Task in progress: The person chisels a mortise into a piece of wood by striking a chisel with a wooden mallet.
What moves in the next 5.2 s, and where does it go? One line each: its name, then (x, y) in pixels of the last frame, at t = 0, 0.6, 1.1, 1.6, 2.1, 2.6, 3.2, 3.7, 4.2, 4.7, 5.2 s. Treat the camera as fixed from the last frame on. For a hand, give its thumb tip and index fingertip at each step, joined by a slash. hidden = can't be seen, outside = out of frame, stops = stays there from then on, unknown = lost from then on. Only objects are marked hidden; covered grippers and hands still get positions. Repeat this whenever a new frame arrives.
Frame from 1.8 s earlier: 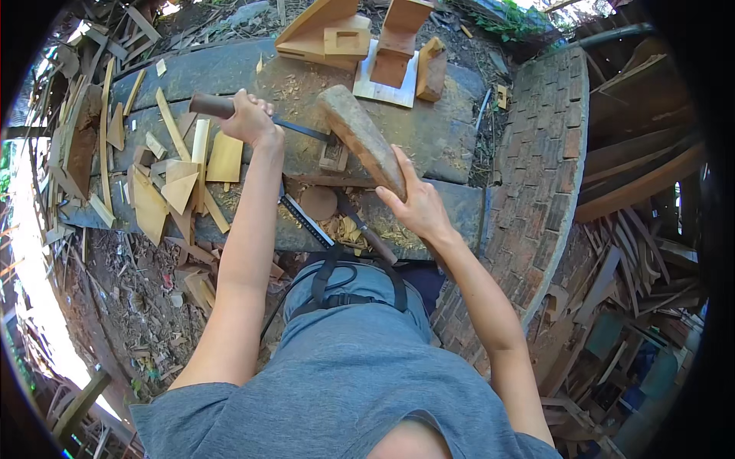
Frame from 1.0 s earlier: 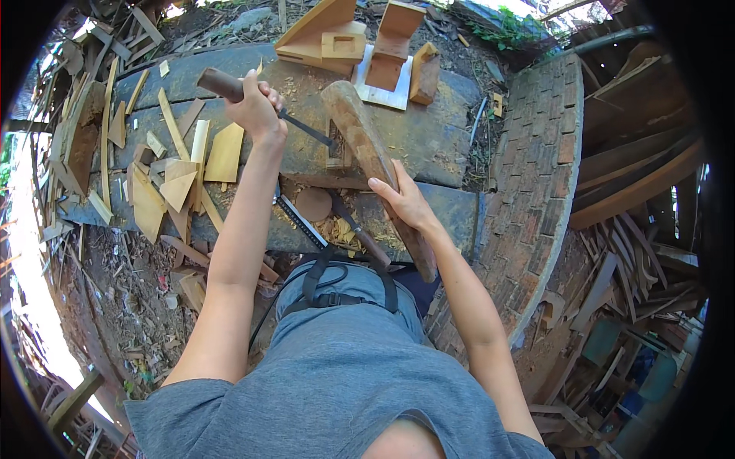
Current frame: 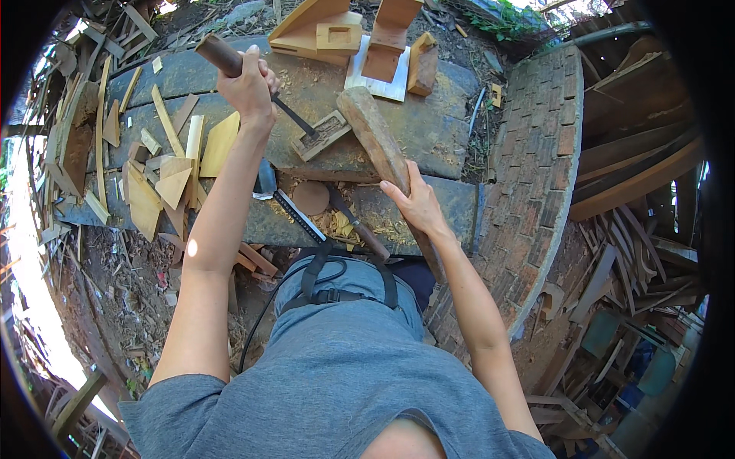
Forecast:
wooden-handled chisel: (227, 61) (221, 75) (231, 88) (229, 98) (228, 107) (239, 80) (239, 56) (254, 58) (253, 68) (285, 68) (285, 83)
long wooden club mallet: (392, 168) (391, 167) (371, 108) (318, 123) (337, 124) (402, 184) (404, 185) (404, 187) (405, 186) (420, 146) (405, 66)
left hand: (257, 45)/(247, 58) (244, 51)/(237, 69) (260, 61)/(228, 63) (270, 76)/(243, 72) (251, 77)/(232, 80) (258, 63)/(250, 73) (263, 36)/(257, 51) (278, 39)/(272, 53) (278, 46)/(271, 58) (307, 48)/(294, 60) (308, 67)/(281, 59)
right hand: (383, 184)/(402, 162) (383, 184)/(402, 164) (342, 148)/(373, 37) (296, 159)/(278, 32) (339, 155)/(328, 75) (400, 211)/(420, 164) (403, 206)/(413, 173) (401, 204)/(408, 181) (400, 205)/(407, 185) (407, 173)/(431, 125) (386, 95)/outside

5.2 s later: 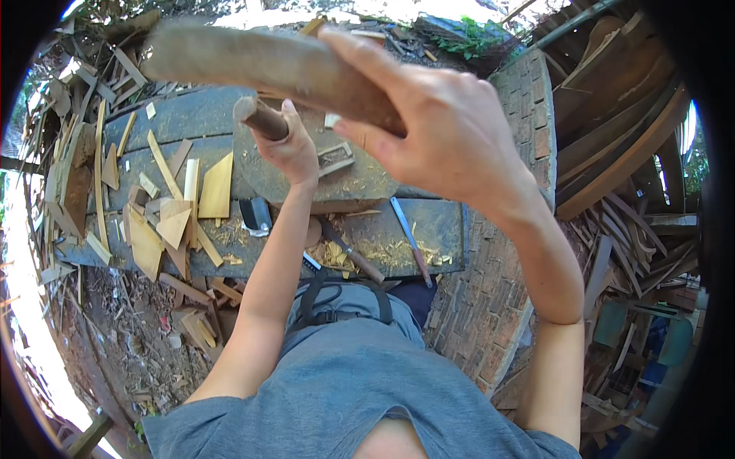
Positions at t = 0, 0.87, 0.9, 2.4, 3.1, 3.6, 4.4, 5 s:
wooden-handled chisel: (270, 124) (251, 125) (250, 125) (231, 114) (265, 110) (284, 128) (243, 117) (223, 135)
long wooden club mallet: (362, 98) (388, 157) (389, 163) (388, 201) (398, 137) (361, 116) (392, 168) (385, 195)
left hand: (289, 108)/(265, 103) (271, 106)/(260, 116) (270, 104)/(259, 116) (252, 93)/(247, 109) (293, 91)/(273, 92) (318, 119)/(274, 98) (264, 96)/(256, 111) (238, 116)/(237, 127)
right hand: (350, 124)/(341, 45) (377, 176)/(389, 123) (385, 184)/(397, 136) (387, 221)/(401, 184) (371, 171)/(405, 77) (335, 144)/(323, 56) (386, 186)/(399, 138) (379, 209)/(395, 172)

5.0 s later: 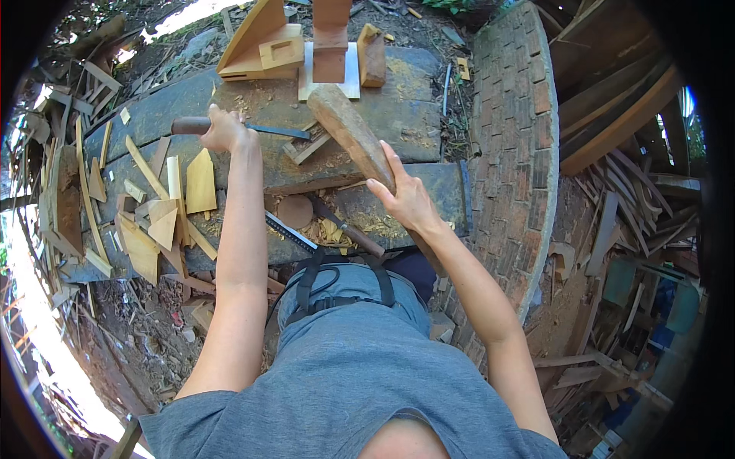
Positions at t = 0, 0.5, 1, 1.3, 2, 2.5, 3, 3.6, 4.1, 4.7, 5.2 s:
wooden-handled chisel: (199, 126) (205, 89) (242, 82) (268, 91) (292, 98) (207, 111) (202, 79) (199, 100) (224, 102) (215, 125) (187, 109)
long wooden club mallet: (377, 168) (378, 166) (383, 170) (358, 96) (399, 102) (381, 170) (382, 176) (381, 178) (352, 124) (341, 124) (387, 173)
left hand: (212, 104)/(213, 115) (229, 65)/(223, 81) (260, 65)/(248, 75) (285, 70)/(263, 65) (314, 80)/(298, 84) (224, 89)/(219, 105) (228, 58)/(220, 71) (219, 78)/(214, 93) (243, 82)/(224, 83) (237, 101)/(229, 108) (202, 88)/(199, 100)
right hand: (371, 184)/(387, 142) (370, 184)/(388, 141) (372, 176)/(389, 140) (324, 134)/(358, 1) (385, 133)/(405, 46) (380, 195)/(388, 145) (381, 195)/(390, 151) (378, 198)/(390, 152) (329, 166)/(348, 35) (338, 153)/(323, 75) (386, 201)/(400, 152)

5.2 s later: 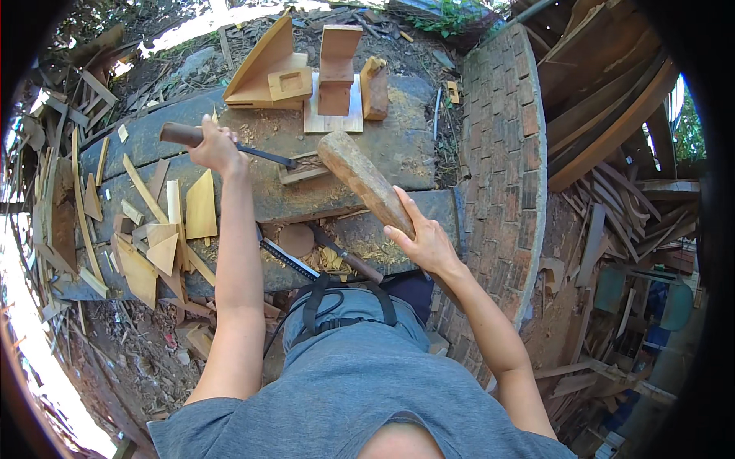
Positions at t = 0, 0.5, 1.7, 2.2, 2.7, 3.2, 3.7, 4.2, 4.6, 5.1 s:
wooden-handled chisel: (189, 135) (174, 141) (214, 128) (178, 153) (179, 136) (194, 141) (208, 147) (190, 159) (164, 164) (186, 136)
long wooden club mallet: (387, 204) (382, 208) (342, 135) (372, 191) (374, 201) (370, 203) (314, 145) (381, 170) (373, 215) (370, 217)
left hand: (205, 115)/(202, 127) (191, 116)/(188, 130) (245, 112)/(218, 112) (191, 128)/(191, 142) (194, 112)/(193, 128) (206, 113)/(198, 124) (222, 121)/(205, 122) (199, 133)/(198, 147) (173, 135)/(178, 153) (203, 110)/(200, 128)
right hand: (387, 231)/(399, 184) (383, 236)/(395, 190) (288, 179)/(311, 18) (371, 214)/(379, 164) (376, 225)/(382, 177) (371, 227)/(381, 178) (293, 170)/(268, 99) (379, 202)/(385, 136) (377, 242)/(383, 192) (373, 242)/(377, 194)

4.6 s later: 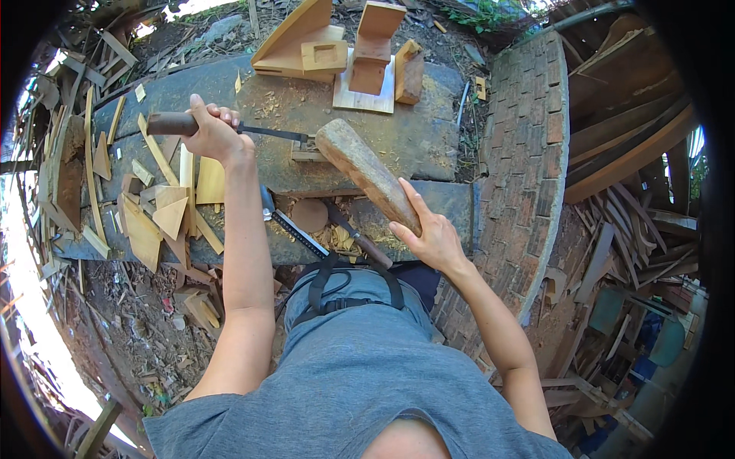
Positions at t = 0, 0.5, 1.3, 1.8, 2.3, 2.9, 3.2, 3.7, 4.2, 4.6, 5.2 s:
wooden-handled chisel: (181, 124) (207, 97) (242, 92) (195, 123) (283, 62) (234, 71) (245, 73) (265, 98) (282, 97) (218, 76) (223, 85)
long wooden club mallet: (393, 200) (389, 200) (409, 129) (397, 179) (389, 197) (383, 195) (382, 195) (421, 149) (375, 120) (399, 179) (406, 203)
small mortised wood block: (311, 150) (311, 150) (311, 150) (311, 150) (311, 150) (311, 150) (311, 150) (311, 150) (311, 150) (310, 144) (331, 141)
left hand: (194, 95)/(198, 113) (229, 71)/(224, 89) (276, 85)/(246, 73) (209, 96)/(207, 112) (316, 63)/(300, 63) (256, 49)/(262, 75) (269, 53)/(268, 73) (297, 69)/(277, 63) (304, 83)/(276, 59) (241, 58)/(236, 73) (255, 63)/(249, 77)
right hand: (393, 227)/(406, 177) (390, 227)/(400, 178) (362, 165)/(391, 36) (392, 205)/(408, 150) (389, 224)/(405, 176) (382, 222)/(399, 176) (381, 223)/(397, 178) (361, 190)/(458, 31) (355, 155)/(375, 60) (393, 203)/(410, 153) (406, 230)/(422, 187)

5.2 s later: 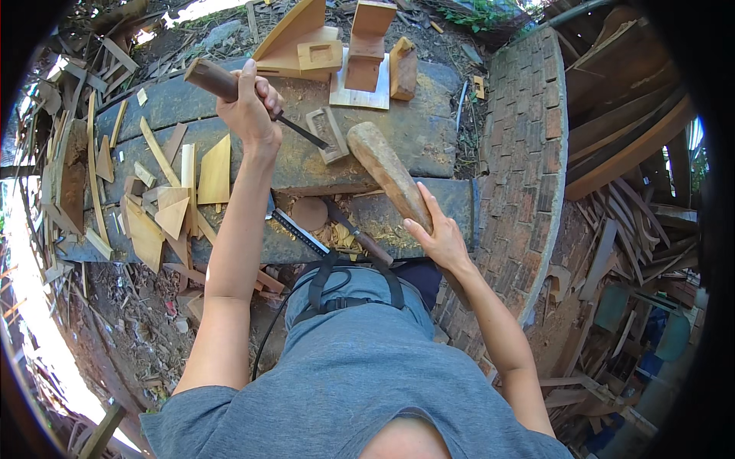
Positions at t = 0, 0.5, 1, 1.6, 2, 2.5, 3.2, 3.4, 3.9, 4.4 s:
wooden-handled chisel: (223, 84) (297, 82) (320, 132) (225, 59) (209, 74) (199, 81) (239, 73) (245, 83) stops
long wooden club mallet: (405, 197) (405, 194) (401, 191) (403, 194) (404, 193) (404, 191) (404, 187) (397, 139) (335, 87) (362, 99)
small mortised wood block: (327, 135) (330, 135) (323, 143) (308, 143) stops
left hand: (253, 63)/(248, 76) (309, 85)/(297, 88) (309, 155)/(323, 106) (261, 41)/(254, 57) (237, 52)/(231, 71) (224, 56)/(222, 77) (264, 56)/(261, 72) (279, 67)/(265, 69) (280, 79)/(256, 66) (271, 71)/(262, 76)

